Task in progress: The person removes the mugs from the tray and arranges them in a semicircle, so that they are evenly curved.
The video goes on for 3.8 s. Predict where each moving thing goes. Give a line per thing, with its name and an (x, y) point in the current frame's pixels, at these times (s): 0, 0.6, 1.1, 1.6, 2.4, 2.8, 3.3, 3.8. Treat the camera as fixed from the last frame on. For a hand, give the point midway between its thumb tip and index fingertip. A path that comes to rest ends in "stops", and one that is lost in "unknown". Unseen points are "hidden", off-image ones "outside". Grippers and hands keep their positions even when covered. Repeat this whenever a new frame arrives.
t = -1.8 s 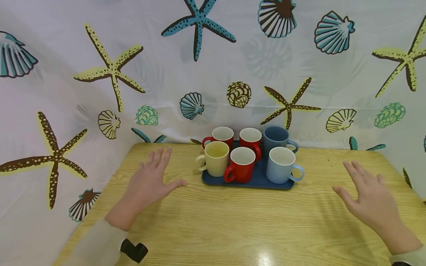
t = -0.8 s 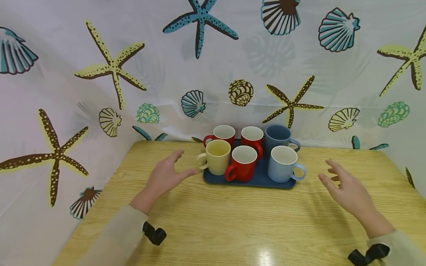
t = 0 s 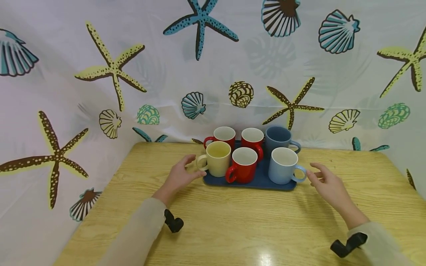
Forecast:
light blue mug with white interior: (284, 166) (284, 166) (284, 166) (283, 166) (285, 168) (290, 171) (296, 183) (302, 196)
left hand: (191, 160) (197, 163) (200, 165) stops
right hand: (287, 163) (283, 165) (281, 166) (280, 167) (283, 171) (289, 176) (298, 187) (305, 201)

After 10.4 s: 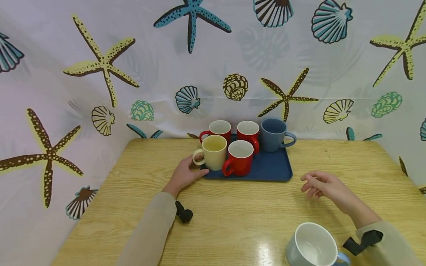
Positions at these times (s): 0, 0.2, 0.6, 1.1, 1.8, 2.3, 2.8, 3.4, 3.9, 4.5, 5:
right hand: (284, 173) (283, 170) (281, 165) (278, 157) (277, 147) (279, 140) (276, 136) (272, 134) (271, 137) (272, 139) (274, 142)

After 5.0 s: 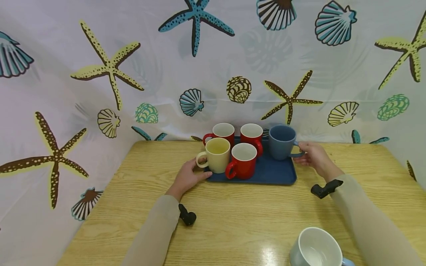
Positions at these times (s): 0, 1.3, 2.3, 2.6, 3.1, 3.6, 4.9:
dark blue mug: (282, 143) (281, 155) (286, 174) (287, 181) (290, 192) (293, 203) (294, 213)
right hand: (278, 145) (281, 157) (288, 175) (292, 182) (295, 194) (299, 204) (301, 215)

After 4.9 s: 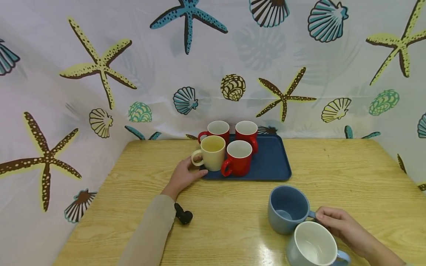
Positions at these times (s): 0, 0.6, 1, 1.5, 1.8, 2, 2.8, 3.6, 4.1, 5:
right hand: (296, 211) (296, 209) (295, 203) (293, 192) (290, 187) (288, 184) (282, 171) (268, 156) (261, 147) (248, 139)

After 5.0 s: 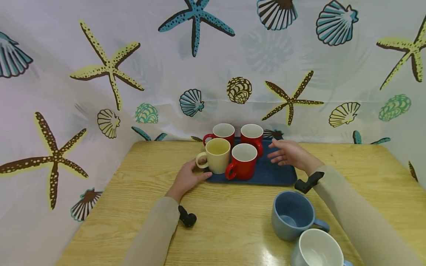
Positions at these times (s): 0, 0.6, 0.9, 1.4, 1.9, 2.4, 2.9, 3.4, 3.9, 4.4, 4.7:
red mug with white interior: (252, 136) (252, 136) (252, 136) (252, 136) (255, 138) (261, 143) (267, 147) (272, 151) (276, 156) (278, 160) (278, 164)
right hand: (254, 142) (249, 143) (246, 144) (244, 145) (249, 146) (258, 147) (264, 150) (270, 151) (275, 155) (277, 158) (278, 161)

